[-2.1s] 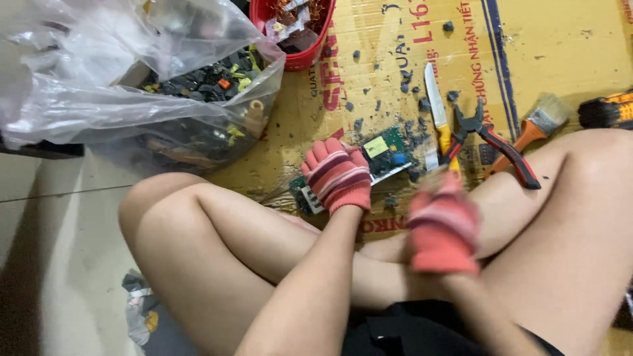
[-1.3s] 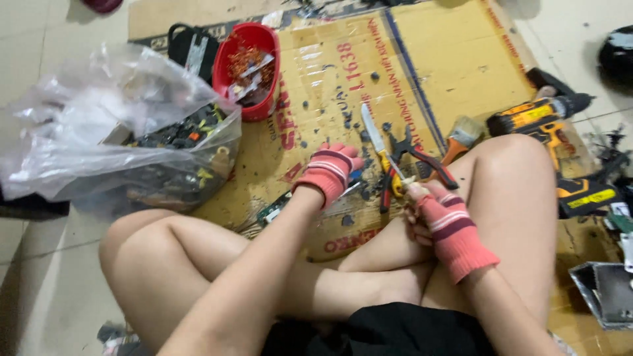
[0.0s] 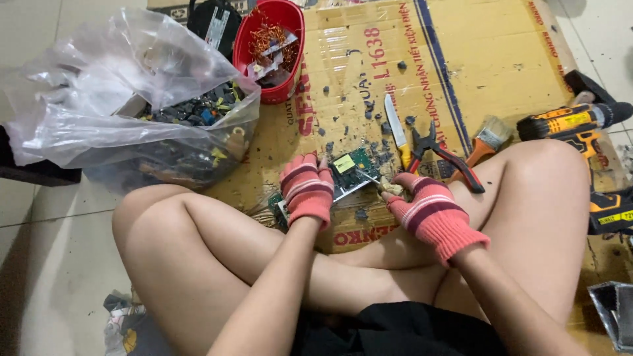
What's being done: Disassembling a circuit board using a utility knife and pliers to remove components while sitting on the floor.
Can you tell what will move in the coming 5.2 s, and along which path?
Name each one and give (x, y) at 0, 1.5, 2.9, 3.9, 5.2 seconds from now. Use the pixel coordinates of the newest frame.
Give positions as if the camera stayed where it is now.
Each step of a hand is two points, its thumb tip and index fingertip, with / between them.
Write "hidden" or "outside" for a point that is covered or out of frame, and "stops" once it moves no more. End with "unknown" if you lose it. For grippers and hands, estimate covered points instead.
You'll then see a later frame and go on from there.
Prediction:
green circuit board: (334, 183) (332, 180) (359, 173) (361, 192) (313, 161)
screwdriver with cloth-wrapped handle: (386, 188) (366, 192) (394, 171) (426, 188) (362, 156)
left hand: (327, 159)/(318, 161) (345, 195)/(318, 160) (373, 208)/(354, 185) (385, 133)/(385, 123) (375, 157)/(368, 133)
right hand: (392, 201)/(391, 185) (361, 202)/(373, 194) (389, 181)/(397, 167) (430, 199)/(430, 186) (362, 172)/(354, 151)

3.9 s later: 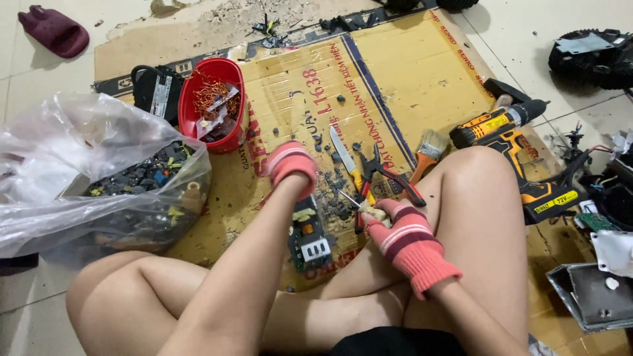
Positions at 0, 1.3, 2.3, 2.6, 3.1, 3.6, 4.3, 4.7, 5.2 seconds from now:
green circuit board: (308, 225) (262, 201) (267, 212) stops
screwdriver with cloth-wrapped handle: (367, 210) (294, 193) (301, 211) (302, 214) hidden hidden (332, 216) (318, 236) (326, 224)
left hand: (325, 164)/(324, 155) (321, 187)/(311, 166) (285, 210)/(306, 191) (280, 206)/(309, 201) (309, 228)/(314, 205) (312, 256)/(321, 249) (319, 274)/(325, 268) (308, 277)/(318, 273) (312, 273)/(322, 273)
right hand: (370, 220)/(372, 207) (294, 209)/(288, 189) (288, 241)/(292, 232) (292, 239)/(286, 232) (324, 221)/(325, 225) (319, 250)/(307, 253) (347, 201)/(343, 190) (305, 251)/(306, 246) (330, 211)/(324, 214)

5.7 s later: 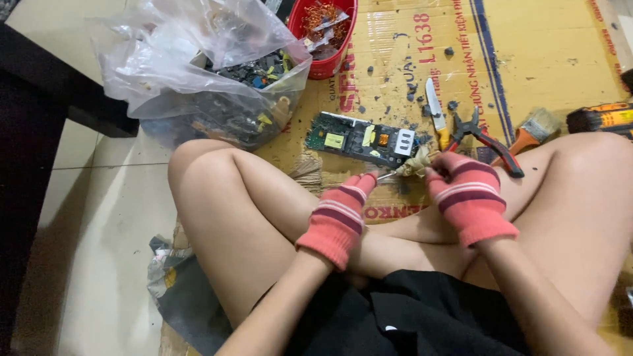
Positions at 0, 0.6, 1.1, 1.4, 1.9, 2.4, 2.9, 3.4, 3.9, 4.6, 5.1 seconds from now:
green circuit board: (361, 139) (362, 146) (343, 151) (343, 152) (339, 154) (333, 147) (332, 137) (330, 146) (329, 144) (331, 136) (333, 144)
screwdriver with cloth-wrapped handle: (410, 167) (464, 155) (349, 143) (345, 144) (349, 142) (344, 145) (347, 154) (350, 153) (341, 149) (340, 150) (336, 152)
left hand: (362, 201)/(398, 169) (382, 177)/(376, 150) (414, 177)/(402, 147) (400, 166)/(388, 138) (388, 158)/(376, 138) (389, 146)/(383, 124) (380, 142)/(380, 113) (342, 145)/(352, 139) (351, 151)/(356, 137) (371, 144)/(373, 115) (386, 140)/(378, 121)
right hand: (428, 176)/(431, 167) (475, 173)/(465, 148) (351, 156)/(354, 128) (356, 154)/(354, 138) (352, 129)/(353, 132) (352, 154)/(352, 150) (354, 160)/(355, 156) (387, 173)/(387, 170) (392, 173)/(392, 170) (341, 151)/(342, 150) (330, 155)/(333, 147)

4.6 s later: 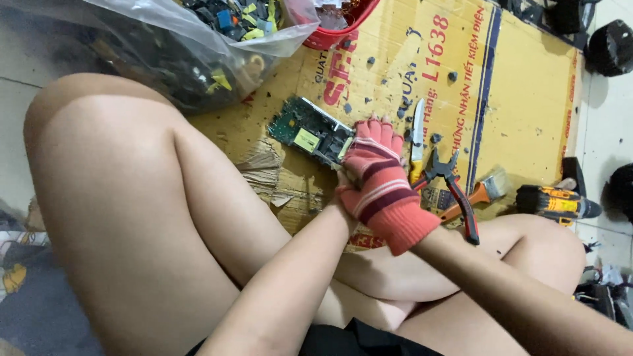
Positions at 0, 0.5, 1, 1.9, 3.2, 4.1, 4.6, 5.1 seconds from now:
green circuit board: (332, 141) (332, 154) (351, 155) (359, 158) (388, 162) (377, 159) (369, 187) (384, 174)
screwdriver with cloth-wrapped handle: (345, 172) (349, 186) (450, 185) (418, 181) hidden hidden hidden (403, 212)
left hand: (374, 169)/(387, 134) (393, 173)/(392, 145) (372, 185)/(385, 150) (340, 123)/(324, 124) (341, 134)/(343, 116) (344, 169)/(353, 141) (352, 177)/(363, 139) (354, 185)/(369, 138)
right hand: (347, 176)/(347, 172) (341, 188)/(347, 177) (442, 199)/(436, 173) (416, 195)/(407, 178) (335, 168)/(339, 159) (398, 220)/(397, 196) (395, 207)/(392, 190) (394, 226)/(396, 202)

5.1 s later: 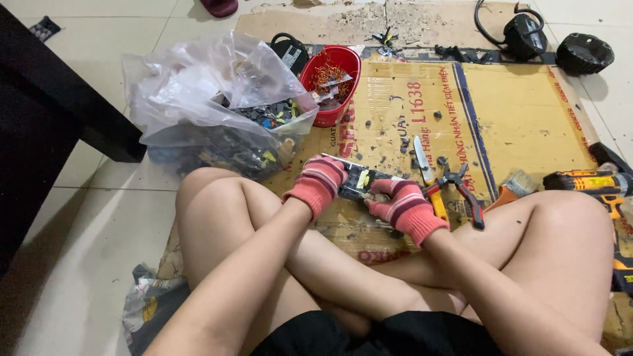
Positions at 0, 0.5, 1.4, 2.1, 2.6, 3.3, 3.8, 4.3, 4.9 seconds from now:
green circuit board: (362, 182) (357, 177) (356, 176) (345, 193) (342, 194) (338, 194) (354, 196) stops
screwdriver with cloth-wrapped handle: (376, 197) (390, 186) (425, 184) (422, 184) (417, 189) (418, 185) (489, 177) (399, 208) (383, 218)
red and black pliers: (453, 178) (453, 178) (438, 166) (434, 163) stops
left hand: (345, 198)/(344, 163) (334, 199)/(338, 156) (354, 203)/(358, 164) (372, 170)/(337, 165) (325, 171)/(344, 171) (304, 186)/(339, 174) (339, 207)/(331, 182) (343, 189)/(331, 183) (345, 182)/(336, 187)
right hand: (371, 207)/(370, 193) (382, 193)/(387, 185) (423, 189)/(422, 184) (417, 184)/(421, 187) (412, 191)/(418, 187) (414, 188)/(418, 185) (477, 199)/(491, 210) (402, 220)/(400, 208) (380, 226)/(395, 227)

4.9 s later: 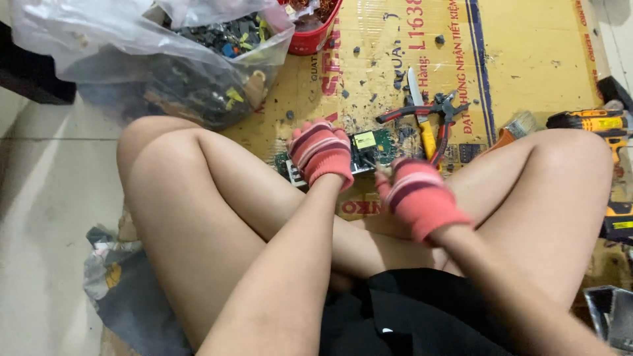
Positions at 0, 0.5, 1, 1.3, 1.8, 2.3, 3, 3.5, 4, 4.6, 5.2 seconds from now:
screwdriver with cloth-wrapped handle: (383, 172) (373, 182) (374, 177) (423, 168) (440, 174) (436, 174) (434, 175) (434, 174) (390, 173) (356, 175) (355, 165)
left hand: (339, 130)/(327, 135) (336, 134)/(324, 135) (317, 110)/(312, 108) (286, 106)/(288, 101) (319, 132)/(315, 131) (334, 174)/(319, 137) (321, 162)/(324, 136) (328, 174)/(328, 134) (337, 170)/(324, 130) (340, 162)/(323, 130) (345, 159)/(326, 127)
right hand: (380, 183)/(396, 181) (364, 179)/(381, 191) (369, 194)/(380, 183) (426, 176)/(420, 179) (435, 181)/(447, 170) (433, 182)/(437, 174) (423, 184)/(428, 176) (429, 182)/(434, 173) (394, 187)/(391, 169) (355, 196)/(363, 187) (363, 172)/(369, 156)

